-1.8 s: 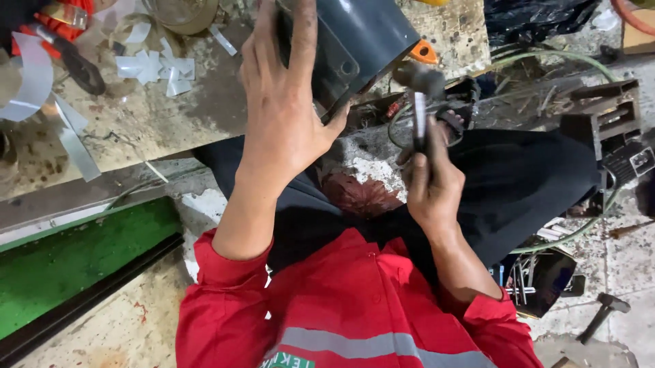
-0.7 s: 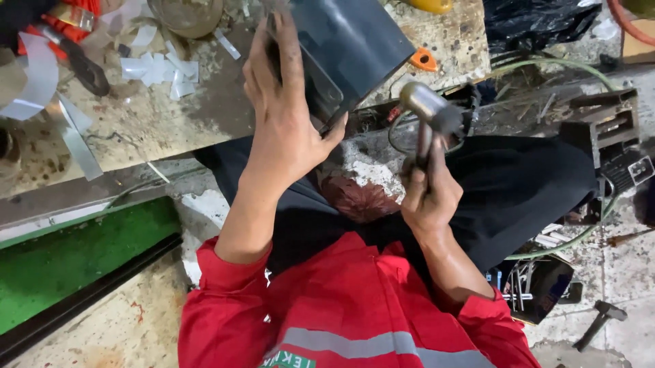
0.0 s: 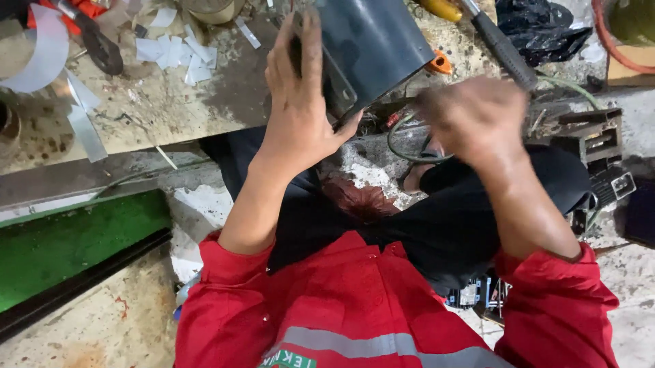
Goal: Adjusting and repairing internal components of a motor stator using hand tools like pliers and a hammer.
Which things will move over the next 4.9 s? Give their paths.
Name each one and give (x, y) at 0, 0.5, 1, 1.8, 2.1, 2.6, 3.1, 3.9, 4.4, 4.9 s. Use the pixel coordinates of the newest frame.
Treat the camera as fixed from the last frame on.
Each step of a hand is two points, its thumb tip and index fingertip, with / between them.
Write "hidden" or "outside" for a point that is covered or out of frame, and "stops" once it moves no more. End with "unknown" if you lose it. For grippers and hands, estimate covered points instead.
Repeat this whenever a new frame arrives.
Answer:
dark gray cylindrical motor stator: (366, 49) (367, 52) (356, 53) (344, 58) (345, 60) (362, 54) (360, 55) (352, 58) stops
soft-faced metal hammer with black grip: (485, 27) (485, 27) (485, 27) (485, 27) (485, 27) (551, 94) (441, 156) (401, 144) (405, 143) (492, 61)
left hand: (366, 103)/(314, 29) (364, 104)/(314, 30) (359, 116)/(294, 47) (339, 114)/(309, 50) (354, 107)/(284, 52) (374, 104)/(296, 44) (367, 107)/(296, 45) (366, 105)/(293, 57) (368, 103)/(289, 62) (371, 111)/(269, 59)
right hand: (432, 77)/(423, 106) (412, 78)/(388, 74) (389, 95)/(385, 102) (356, 115)/(353, 122) (479, 17)/outside (520, 128)/(519, 83) (433, 184)/(452, 160) (402, 170)/(408, 144) (403, 170)/(412, 146) (488, 89)/(506, 57)

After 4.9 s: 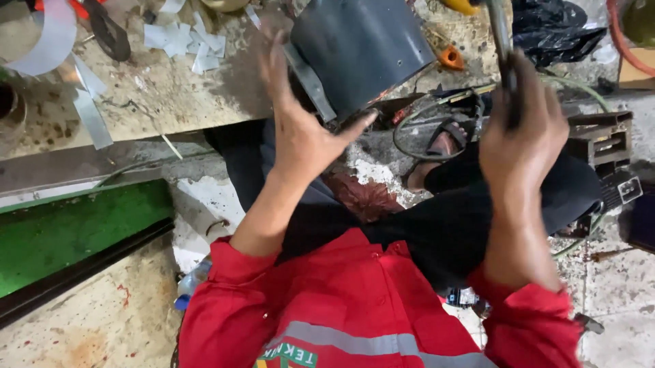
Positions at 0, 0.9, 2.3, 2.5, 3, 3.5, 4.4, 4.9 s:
dark gray cylindrical motor stator: (360, 55) (365, 45) (397, 38) (399, 41) (395, 42) (391, 36) (369, 43) (360, 46)
soft-faced metal hammer with black grip: (506, 59) (486, 34) (535, 40) (475, 143) (432, 110) (435, 117) (449, 147) (428, 145)
left hand: (379, 107)/(279, 51) (365, 110)/(314, 50) (395, 88)/(357, 3) (392, 88)/(371, 0) (400, 81)/(363, 1) (392, 82)/(357, 3) (380, 98)/(308, 32) (372, 99)/(302, 50)
right hand: (500, 88)/(520, 56) (380, 102)/(376, 82) (521, 66)/(543, 40) (472, 164)/(478, 143) (436, 136)/(439, 111) (441, 139)/(442, 124) (451, 165)/(463, 140) (432, 166)/(438, 132)

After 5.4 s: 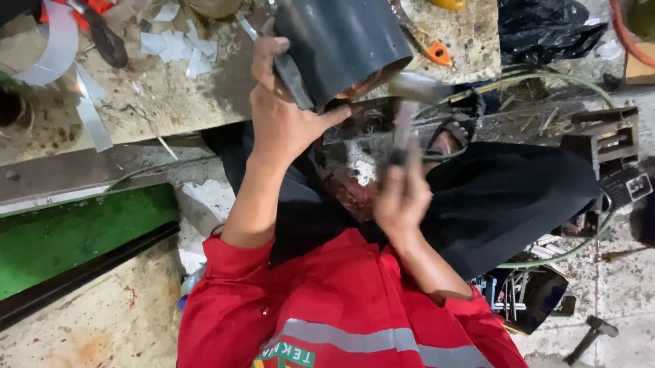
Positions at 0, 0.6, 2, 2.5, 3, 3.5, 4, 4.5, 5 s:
dark gray cylindrical motor stator: (341, 43) (339, 42) (337, 43) (364, 33) (369, 29) (367, 17) (365, 18) (349, 20) (331, 31)
soft-faced metal hammer with black grip: (400, 148) (382, 149) (404, 147) (420, 147) (421, 132) (417, 103) (411, 103) (410, 126) (409, 136)
left hand: (354, 100)/(285, 48) (353, 92)/(286, 46) (346, 99)/(280, 39) (354, 76)/(326, 4) (366, 73)/outside (365, 64)/outside (361, 69)/outside (358, 74)/(300, 1) (344, 94)/(275, 41)
right hand: (395, 169)/(415, 140) (385, 169)/(392, 134) (401, 155)/(409, 141) (421, 174)/(429, 150) (411, 149)/(421, 132) (434, 129)/(426, 108) (428, 129)/(421, 110) (414, 148)/(418, 124) (410, 159)/(421, 130)

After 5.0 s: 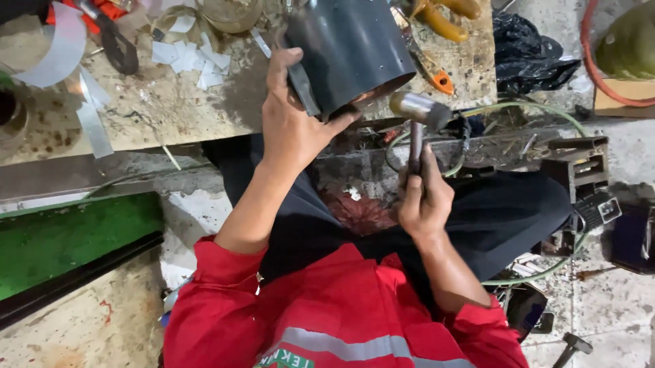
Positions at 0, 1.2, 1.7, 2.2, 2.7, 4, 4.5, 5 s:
dark gray cylindrical motor stator: (349, 53) (346, 53) (345, 54) (344, 76) (347, 74) (353, 65) stops
soft-faced metal hammer with black grip: (416, 155) (378, 151) (374, 156) (399, 179) (412, 181) (400, 173) (477, 64) (461, 68)
left hand: (355, 112)/(297, 58) (355, 115)/(297, 58) (347, 117)/(295, 62) (348, 122)/(291, 58) (354, 124)/(296, 61) (351, 122)/(302, 56) (350, 126)/(301, 54) (342, 125)/(301, 51)
right hand: (416, 177)/(427, 149) (378, 175)/(388, 151) (383, 159)/(381, 145) (401, 187)/(404, 166) (419, 192)/(418, 179) (408, 183)/(407, 169) (481, 82)/(489, 60) (356, 118)/(356, 99)

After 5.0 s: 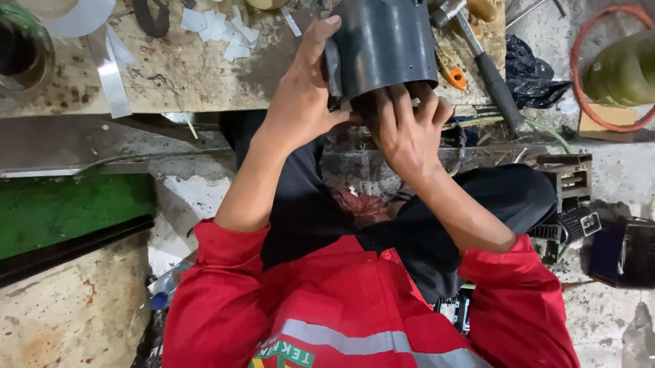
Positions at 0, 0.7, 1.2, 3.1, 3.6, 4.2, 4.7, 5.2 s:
dark gray cylindrical motor stator: (383, 47) (380, 52) (380, 54) (408, 51) (403, 60) (381, 58) stops
yellow-handled long-nose pliers: (473, 10) (473, 10) (473, 10) hidden hidden (429, 153) (418, 137) (409, 144)
left hand: (362, 109)/(338, 28) (362, 109)/(336, 32) (365, 118)/(333, 33) (397, 109)/(342, 16) (391, 103)/(337, 28) (378, 109)/(330, 44) (368, 112)/(322, 50) (371, 109)/(319, 46)
right hand: (378, 102)/(381, 83) (372, 102)/(380, 94) (379, 105)/(376, 100) unknown

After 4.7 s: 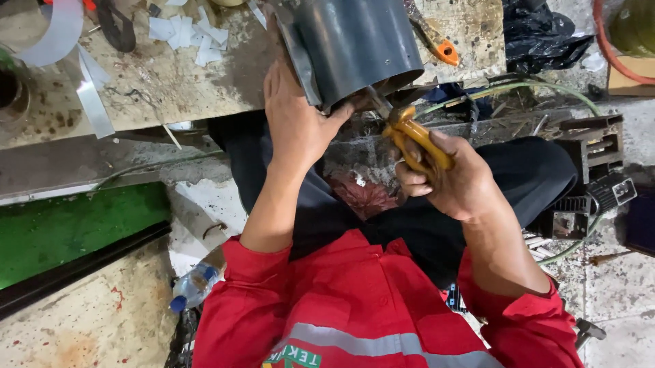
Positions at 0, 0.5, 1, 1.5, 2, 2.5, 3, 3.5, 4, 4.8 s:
dark gray cylindrical motor stator: (353, 45) (354, 50) (357, 48) (354, 53) stops
yellow-handled long-nose pliers: (401, 127) (390, 136) (413, 173) (394, 181) (387, 136) (390, 134) (403, 167) (449, 123) (390, 141) (383, 151)
left hand: (353, 103)/(292, 44) (355, 99)/(286, 41) (358, 111)/(268, 58) (276, 112)/(293, 120) (277, 61)/(262, 47) (356, 97)/(290, 41) (353, 100)/(292, 41) (359, 101)/(279, 41) stops
right hand: (435, 135)/(396, 142) (418, 148)/(407, 171) (431, 198)/(398, 197) (411, 207)/(397, 215) (421, 150)/(407, 174) (430, 141)/(413, 163) (436, 183)/(421, 205) (448, 157)/(436, 142) (433, 155)/(410, 178) (420, 170)/(405, 197)

